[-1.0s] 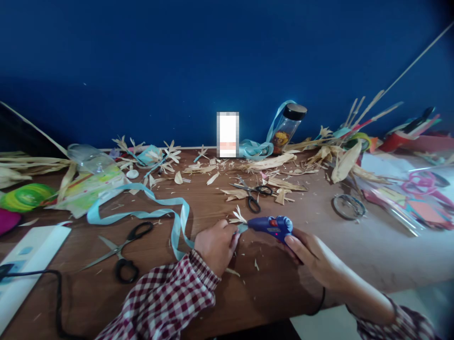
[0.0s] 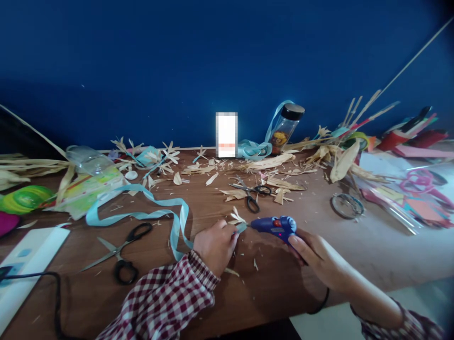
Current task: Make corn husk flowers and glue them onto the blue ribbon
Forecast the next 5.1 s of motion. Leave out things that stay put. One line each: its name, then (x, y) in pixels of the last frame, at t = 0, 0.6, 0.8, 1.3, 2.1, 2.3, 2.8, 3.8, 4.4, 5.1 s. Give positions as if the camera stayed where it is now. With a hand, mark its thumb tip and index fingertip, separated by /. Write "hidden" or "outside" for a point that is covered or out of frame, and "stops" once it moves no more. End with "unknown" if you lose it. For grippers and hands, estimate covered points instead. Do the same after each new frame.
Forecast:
blue hot glue gun: (280, 228) (280, 220) (281, 220) (315, 220) (351, 212) stops
small corn husk flower: (238, 217) (237, 217) (237, 217) (238, 217) (240, 220) (247, 223) (247, 216) (242, 210) stops
long light blue ribbon: (145, 201) (145, 201) (145, 200) (148, 199) (149, 201) (152, 199) (148, 200) (151, 198) stops
left hand: (235, 234)/(235, 234) (235, 234)/(236, 234) (235, 234)/(236, 234) (234, 233)/(235, 232) (234, 232)/(231, 234) (241, 232)/(237, 232) (243, 224)/(237, 221) (241, 219)/(243, 220) (247, 223)/(243, 225) (244, 221)/(241, 223)
right hand: (288, 235)/(292, 252) (288, 226)/(292, 245) (288, 226)/(294, 247) (325, 228)/(315, 233) (358, 231)/(361, 221) (308, 229)/(298, 226) (253, 214)/(248, 213) (248, 213)/(247, 200) (247, 215)/(246, 213) (250, 213)/(246, 213)

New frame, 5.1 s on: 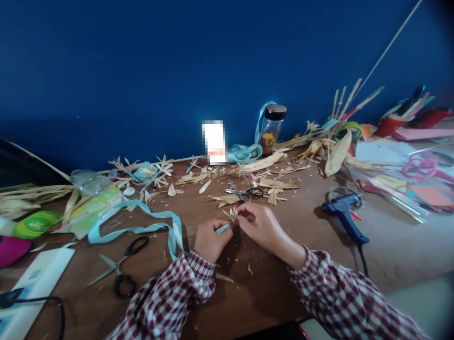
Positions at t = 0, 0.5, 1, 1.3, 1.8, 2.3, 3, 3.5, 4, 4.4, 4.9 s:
left hand: (235, 226)/(234, 229) (233, 226)/(233, 227) (235, 231)/(235, 236) (237, 233)/(236, 238) (237, 233)/(237, 237) (232, 228)/(237, 236) (236, 230)/(234, 236) (234, 230)/(234, 232) (234, 231)/(234, 233) (236, 231)/(236, 235) (236, 233)/(237, 237)
right hand: (240, 218)/(235, 218) (236, 223)/(235, 210) (237, 225)/(236, 209) (238, 226)/(238, 211) (238, 222)/(239, 207) (237, 222)/(239, 207) (236, 222)/(238, 211) (238, 227)/(231, 210) (239, 232)/(231, 208) (237, 229)/(232, 210) (238, 230)/(237, 213)

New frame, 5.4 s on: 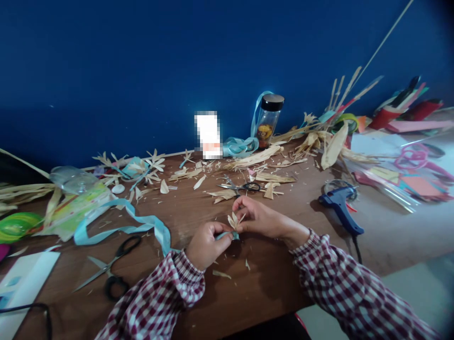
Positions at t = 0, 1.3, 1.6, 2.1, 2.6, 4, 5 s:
small corn husk flower: (235, 222) (233, 227) (216, 210) (213, 207) (220, 213) (225, 212) (224, 209)
left hand: (233, 235)/(236, 236) (234, 237)/(233, 243) (224, 219)/(225, 225) (220, 214)/(221, 220) (228, 221)/(228, 227) (227, 223)/(228, 226) (223, 219)/(226, 220)
right hand: (238, 232)/(235, 213) (236, 234)/(234, 216) (233, 213)/(229, 211) (228, 216)/(225, 208) (227, 218)/(222, 219) (229, 217)/(230, 220) (230, 212)/(227, 215)

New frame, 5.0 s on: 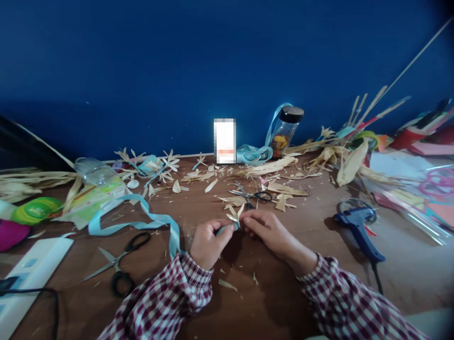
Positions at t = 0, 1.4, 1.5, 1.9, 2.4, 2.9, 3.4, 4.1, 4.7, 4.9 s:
small corn husk flower: (236, 216) (247, 203) (247, 202) (248, 206) (251, 206) (245, 213) (242, 213) stops
long light blue ribbon: (148, 214) (145, 217) (145, 217) (160, 233) (171, 247) (128, 240) (133, 233) (146, 233) (143, 231) (143, 229)
left hand: (234, 226)/(237, 227) (230, 222)/(231, 231) (224, 226)/(226, 231) (187, 236)/(183, 243) (191, 249)/(188, 227) (248, 224)/(247, 217) (242, 227)/(241, 224) (243, 229)/(245, 228) (246, 226)/(244, 228) (248, 222)/(245, 227)
right hand: (243, 220)/(239, 222) (251, 211)/(251, 214) (253, 211)/(254, 214) (253, 214)/(255, 216) (254, 216)/(254, 218) (251, 223)/(250, 223) (249, 223)/(248, 221) stops

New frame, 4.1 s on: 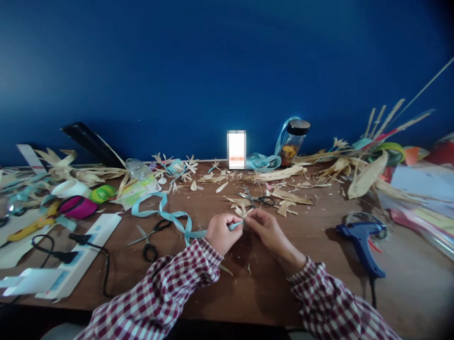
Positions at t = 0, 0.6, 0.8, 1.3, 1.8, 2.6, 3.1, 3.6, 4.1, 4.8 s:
small corn husk flower: (243, 213) (242, 213) (241, 213) (240, 212) (240, 213) (238, 213) (236, 212) (238, 214) (236, 213) (233, 214)
right hand: (245, 219)/(246, 219) (244, 219)/(246, 221) (244, 219)/(246, 221) (245, 218)/(245, 221) (244, 219)/(243, 221) (244, 218)/(242, 219) (245, 220)/(242, 220) (246, 219)/(244, 223) (259, 204)/(255, 206) (260, 221)/(263, 229)

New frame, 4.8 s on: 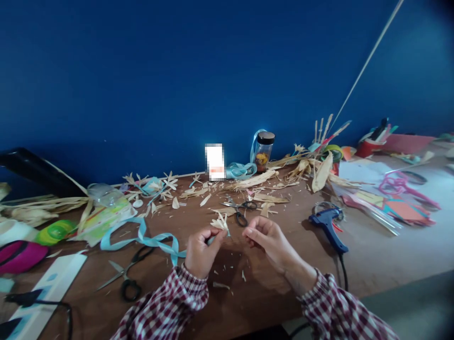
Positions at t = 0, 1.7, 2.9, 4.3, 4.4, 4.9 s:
small corn husk flower: (221, 224) (265, 214) (240, 233) (234, 239) stops
long light blue ribbon: (147, 241) (146, 245) (151, 245) (159, 244) stops
right hand: (247, 225)/(251, 232) (263, 218)/(265, 225) (240, 236)/(244, 243) (237, 241)/(240, 246) stops

